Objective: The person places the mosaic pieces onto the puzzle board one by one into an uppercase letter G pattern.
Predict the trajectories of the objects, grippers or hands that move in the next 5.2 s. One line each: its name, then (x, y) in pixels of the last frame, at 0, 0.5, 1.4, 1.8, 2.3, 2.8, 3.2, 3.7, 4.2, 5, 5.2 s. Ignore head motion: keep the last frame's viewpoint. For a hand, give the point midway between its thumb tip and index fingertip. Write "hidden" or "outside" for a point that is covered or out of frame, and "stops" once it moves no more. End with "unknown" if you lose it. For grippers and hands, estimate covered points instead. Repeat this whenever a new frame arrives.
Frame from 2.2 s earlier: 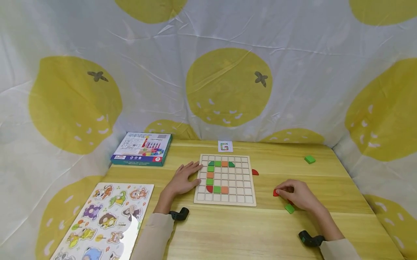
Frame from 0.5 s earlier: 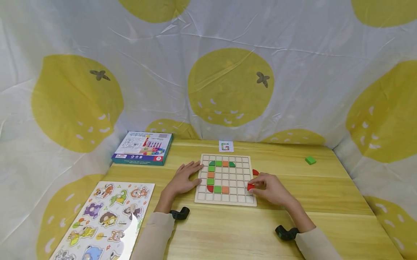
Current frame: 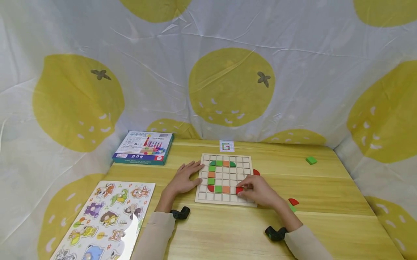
green square mosaic piece: (293, 209) (293, 209) (293, 209) (293, 209) (293, 209) (293, 209) (291, 208) (290, 206) (285, 198) (257, 184) (250, 184)
right hand: (233, 193) (228, 192) (232, 190) (246, 188) (264, 192) (280, 198) (286, 205) (286, 207) (281, 200) (253, 187) (245, 186)

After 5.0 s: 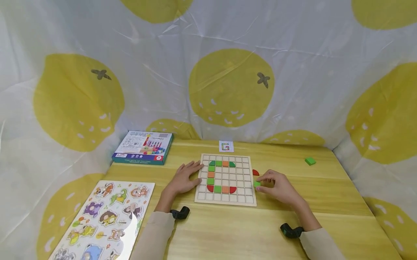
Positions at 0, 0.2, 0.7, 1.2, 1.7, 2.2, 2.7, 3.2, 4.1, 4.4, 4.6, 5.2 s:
green square mosaic piece: (257, 184) (249, 184) (238, 183) (233, 183) stops
red quarter-circle mosaic piece: (255, 173) (255, 173) (255, 173) (255, 173) (255, 173) (255, 173) (255, 173) (255, 172) (256, 172) (254, 173) (250, 174) (235, 175)
right hand: (252, 187) (244, 186) (232, 185) (228, 184) (229, 184) (237, 182) (254, 178) (251, 173) (251, 175) (249, 176) (245, 177) (229, 177)

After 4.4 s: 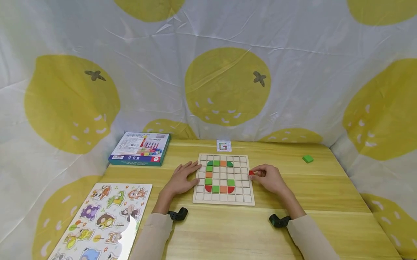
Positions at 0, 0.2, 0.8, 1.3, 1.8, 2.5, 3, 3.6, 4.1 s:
red quarter-circle mosaic piece: (251, 173) (247, 174) (232, 175) stops
right hand: (247, 175) (242, 176) (227, 177) (225, 177) (226, 177) (257, 182) (283, 192) (290, 196) (287, 198)

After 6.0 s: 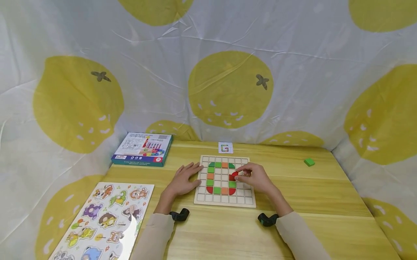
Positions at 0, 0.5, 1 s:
red quarter-circle mosaic piece: (235, 174) (227, 177) (225, 178)
right hand: (232, 176) (223, 179) (221, 179)

